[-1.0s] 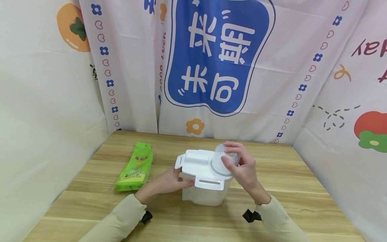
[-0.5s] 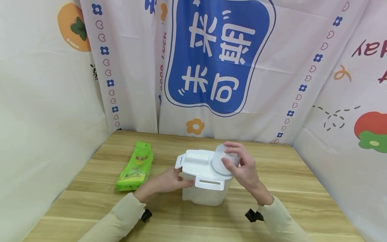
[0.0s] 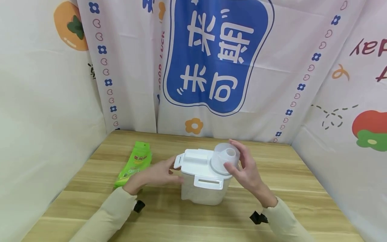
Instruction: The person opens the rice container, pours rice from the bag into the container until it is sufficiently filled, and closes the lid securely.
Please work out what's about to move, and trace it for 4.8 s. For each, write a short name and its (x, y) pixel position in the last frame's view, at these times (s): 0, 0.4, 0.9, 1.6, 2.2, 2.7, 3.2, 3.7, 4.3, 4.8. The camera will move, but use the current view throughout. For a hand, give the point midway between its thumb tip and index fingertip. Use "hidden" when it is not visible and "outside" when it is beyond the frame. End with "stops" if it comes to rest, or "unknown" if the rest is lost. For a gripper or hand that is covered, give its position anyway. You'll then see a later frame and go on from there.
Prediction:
left hand: (181, 167) (177, 159) (182, 156) (193, 166) stops
right hand: (223, 153) (223, 157) (223, 161) (219, 167) (218, 166) stops

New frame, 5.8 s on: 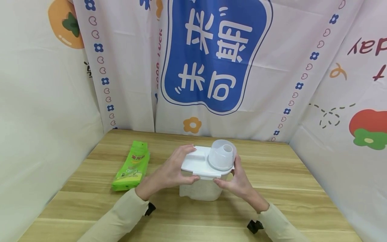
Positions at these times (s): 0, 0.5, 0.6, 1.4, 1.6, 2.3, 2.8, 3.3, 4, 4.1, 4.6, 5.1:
left hand: (192, 164) (192, 163) (190, 161) (187, 156) (186, 156) (182, 150) (181, 148) (196, 162) (201, 165) stops

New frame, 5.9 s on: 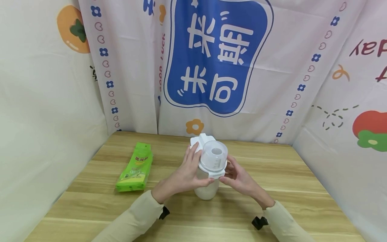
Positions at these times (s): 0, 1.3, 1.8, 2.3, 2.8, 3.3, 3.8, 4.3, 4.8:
left hand: (205, 165) (202, 163) (201, 164) (196, 163) (185, 158) (180, 154) (180, 153) (186, 155) (191, 158)
right hand: (215, 165) (221, 144) (214, 138) (215, 145) (216, 149) (217, 154) (223, 157) (218, 157) (217, 160)

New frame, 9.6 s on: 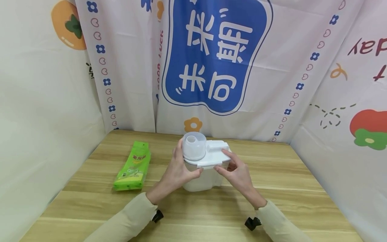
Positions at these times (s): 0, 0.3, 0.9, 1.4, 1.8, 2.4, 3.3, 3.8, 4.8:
left hand: (189, 153) (190, 153) (190, 153) (188, 152) (187, 152) (187, 152) (187, 152) (184, 150) (179, 144)
right hand: (214, 159) (213, 159) (213, 159) (218, 157) (224, 154) (223, 149) (222, 145) (222, 147) (215, 153)

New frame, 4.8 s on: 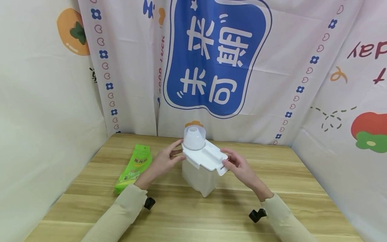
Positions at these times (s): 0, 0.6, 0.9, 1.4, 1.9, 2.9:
left hand: (180, 147) (188, 156) (200, 166) (207, 170) (208, 170) (211, 169)
right hand: (216, 156) (216, 160) (216, 164) (215, 166) (217, 165) (220, 162)

